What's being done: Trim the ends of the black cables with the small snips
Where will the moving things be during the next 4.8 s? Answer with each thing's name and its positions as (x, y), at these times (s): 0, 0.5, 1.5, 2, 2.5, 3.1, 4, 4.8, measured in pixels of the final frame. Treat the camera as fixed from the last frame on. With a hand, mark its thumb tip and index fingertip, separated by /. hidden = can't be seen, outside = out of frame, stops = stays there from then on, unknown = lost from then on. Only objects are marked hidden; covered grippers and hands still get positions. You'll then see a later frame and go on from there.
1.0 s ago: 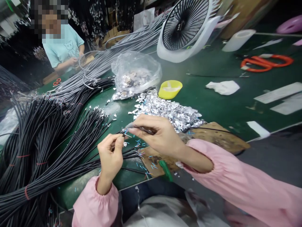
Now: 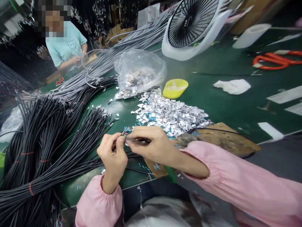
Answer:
small dark snips: (141, 141) (147, 126) (146, 138) (147, 136) (148, 136) (148, 137) (150, 136) (141, 127)
black cable: (116, 144) (118, 145) (113, 149) (113, 145) (113, 147) (112, 149) (115, 148) (119, 145)
left hand: (120, 135)/(124, 135) (126, 138)/(129, 140) (118, 140)/(121, 136) (119, 139)/(121, 139) (119, 137)/(125, 149) (121, 140)/(124, 145) (118, 139)/(120, 139) (127, 137)/(131, 147)
right hand: (130, 138)/(130, 146) (130, 134)/(131, 138) (129, 135)/(122, 140) (130, 134)/(123, 137) (131, 132)/(125, 136) (129, 134)/(122, 138) (131, 133)/(124, 134) (129, 132)/(134, 138)

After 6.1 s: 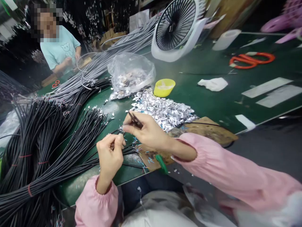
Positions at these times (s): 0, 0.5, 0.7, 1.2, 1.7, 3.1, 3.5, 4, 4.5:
small dark snips: (136, 121) (142, 120) (140, 124) (136, 132) (144, 117) (141, 122) (140, 121) (136, 140) (139, 121)
black cable: (114, 143) (112, 142) (113, 143) (112, 143) (111, 144) (114, 138) (114, 138) (112, 137) (112, 140)
left hand: (121, 133)/(124, 147) (117, 132)/(122, 144) (119, 133)/(123, 144) (118, 134)/(123, 145) (118, 134)/(123, 145) (119, 132)/(122, 145) (119, 132)/(122, 145) (117, 131)/(120, 145) (116, 133)/(119, 140)
right hand: (122, 125)/(127, 131) (124, 124)/(126, 127) (124, 124)/(126, 128) (139, 127)/(123, 127) (134, 116)/(132, 119) (125, 128)/(123, 130) (125, 128)/(123, 130) (128, 133)/(121, 136) (124, 127)/(122, 132)

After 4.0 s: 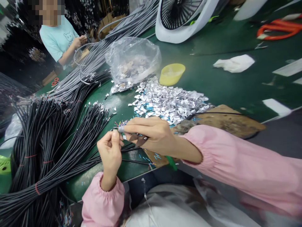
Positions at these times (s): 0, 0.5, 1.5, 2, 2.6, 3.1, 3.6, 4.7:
small dark snips: (139, 138) (142, 116) (140, 114) (141, 113) (141, 113) (133, 133) (146, 111) (140, 126)
black cable: (113, 136) (113, 138) (114, 139) (114, 139) (114, 139) (115, 135) (115, 129) hidden
left hand: (118, 129)/(122, 143) (117, 131)/(121, 138) (122, 132)/(122, 138) (122, 132)/(123, 138) (122, 132)/(123, 138) (116, 130)/(119, 139) (115, 132)/(117, 129) (119, 131)/(121, 129)
right hand: (130, 130)/(122, 134) (125, 125)/(124, 129) (124, 128)/(125, 129) (123, 127)/(124, 129) (124, 127)/(122, 129) (126, 136)/(127, 141) (132, 109)/(138, 128) (124, 126)/(122, 127)

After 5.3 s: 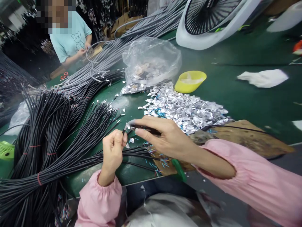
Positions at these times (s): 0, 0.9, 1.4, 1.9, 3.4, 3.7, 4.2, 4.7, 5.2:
small dark snips: (150, 131) (156, 126) (154, 144) (164, 112) (153, 134) (156, 126) (152, 128) (154, 134) (156, 133)
black cable: (123, 133) (117, 142) (125, 141) hidden hidden hidden hidden hidden hidden
black cable: hidden hidden hidden (126, 146) (122, 143) (124, 145) (117, 144) (119, 147) (118, 141)
left hand: (121, 129)/(125, 144) (125, 136)/(129, 141) (129, 135)/(132, 143) (139, 138)/(136, 151) (125, 135)/(127, 139) (125, 135)/(130, 140) (121, 134)/(123, 138) (121, 134)/(125, 140) (120, 132)/(127, 144)
right hand: (134, 128)/(128, 125) (136, 128)/(133, 132) (146, 133)/(135, 138) (138, 120)/(141, 124) (137, 130)/(142, 142) (139, 128)/(140, 137) (135, 130)/(129, 128) (134, 129)/(126, 135) (136, 128)/(128, 132)

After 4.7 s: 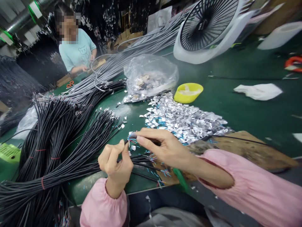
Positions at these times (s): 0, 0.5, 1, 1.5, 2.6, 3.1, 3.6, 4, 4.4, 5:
small dark snips: (154, 141) (156, 141) (154, 129) (163, 125) (152, 141) (153, 140) (157, 137) (151, 129) (146, 133) (152, 132)
black cable: (121, 153) (120, 147) (126, 147) (125, 152) (119, 149) (120, 148) (120, 149) (122, 149) (121, 147) (122, 147)
left hand: (123, 141)/(126, 146) (122, 138)/(128, 151) (134, 143)/(136, 144) (131, 144)/(136, 152) (125, 142)/(127, 143) (126, 140)/(125, 142) (125, 140)/(129, 151) (131, 143)/(134, 147) (128, 139)/(130, 154) (128, 139)/(131, 151)
right hand: (135, 137)/(128, 142) (138, 136)/(130, 139) (134, 134)/(143, 139) (158, 124)/(156, 129) (135, 137)/(127, 141) (136, 136)/(128, 137) (136, 133)/(135, 138) (134, 137)/(140, 141) (132, 138)/(138, 142) (135, 134)/(131, 129)

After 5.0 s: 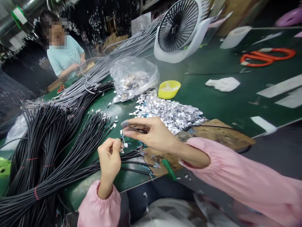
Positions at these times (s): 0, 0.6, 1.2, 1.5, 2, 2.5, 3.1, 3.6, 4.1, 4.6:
small dark snips: (139, 129) (144, 125) (142, 132) (141, 135) (142, 132) (139, 137) (142, 133) (138, 141) (137, 142) (140, 137)
right hand: (124, 132)/(121, 128) (131, 126)/(125, 115) (133, 135)/(121, 124) (133, 137)/(120, 128) (127, 133)/(121, 123) (131, 134)/(119, 130) (126, 132)/(123, 122) (133, 135)/(121, 127) (135, 135)/(120, 131) (130, 133)/(121, 126)

